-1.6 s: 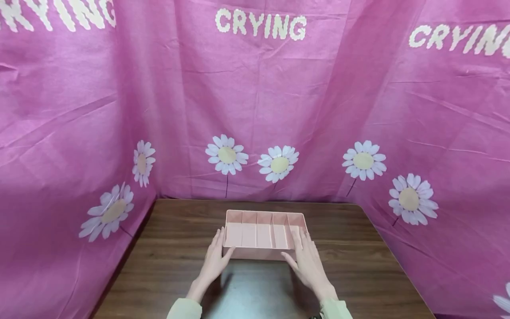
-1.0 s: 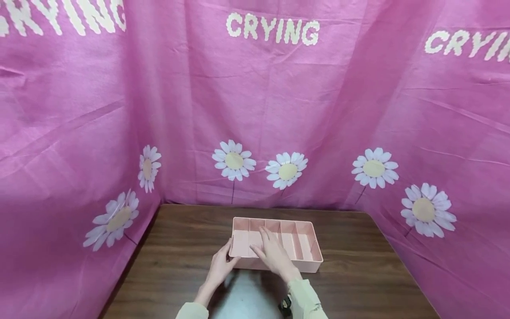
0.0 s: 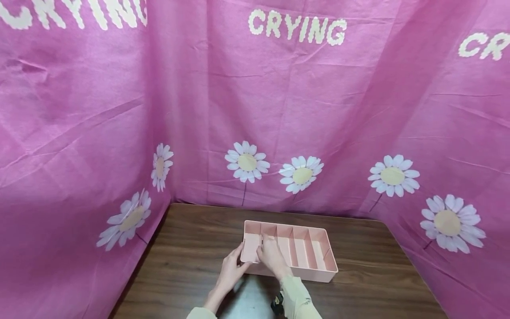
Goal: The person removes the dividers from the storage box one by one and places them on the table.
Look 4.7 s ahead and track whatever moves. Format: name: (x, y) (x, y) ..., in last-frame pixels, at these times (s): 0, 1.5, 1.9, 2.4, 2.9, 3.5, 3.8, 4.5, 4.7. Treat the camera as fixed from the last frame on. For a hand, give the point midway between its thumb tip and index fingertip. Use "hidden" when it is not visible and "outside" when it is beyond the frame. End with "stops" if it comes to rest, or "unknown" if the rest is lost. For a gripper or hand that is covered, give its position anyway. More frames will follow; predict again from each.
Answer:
pink plastic divider: (261, 242) (261, 237) (262, 236) (263, 235) (263, 235) (264, 234) stops
right hand: (266, 243) (266, 241) (267, 237) (268, 236) (268, 236) (270, 235) (270, 235) (275, 235) (277, 234)

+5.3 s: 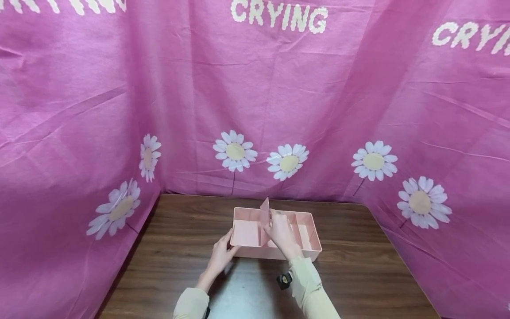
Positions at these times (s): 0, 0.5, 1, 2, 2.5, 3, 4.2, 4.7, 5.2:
pink plastic divider: (265, 222) (280, 226) (290, 230) (314, 237) (334, 251) (344, 268) (334, 306) (331, 310) (329, 310)
right hand: (274, 221) (286, 225) (298, 228) (321, 234) (345, 249) (355, 267) (347, 306) (346, 311) (335, 318)

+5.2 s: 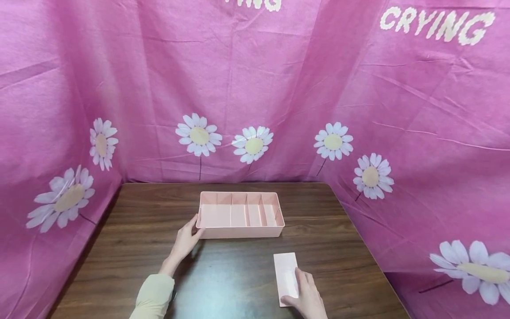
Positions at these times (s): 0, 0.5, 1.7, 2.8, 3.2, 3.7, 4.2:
pink plastic divider: (287, 279) (286, 278) (285, 279) (276, 268) stops
right hand: (294, 287) (292, 290) (291, 294) (291, 263) (284, 236) (259, 214) (237, 212)

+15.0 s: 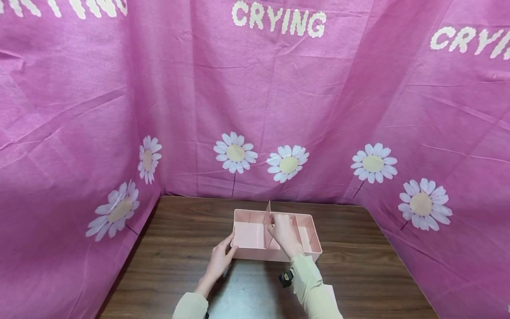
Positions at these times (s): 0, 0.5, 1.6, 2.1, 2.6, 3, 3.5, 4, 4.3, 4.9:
pink plastic divider: (268, 225) (266, 223) (277, 235) (279, 251) (280, 266) (280, 278) (276, 287) (276, 299) (275, 297) (271, 299)
right hand: (277, 225) (278, 224) (289, 237) (293, 252) (295, 269) (295, 282) (291, 292) (291, 305) (291, 305) (280, 316)

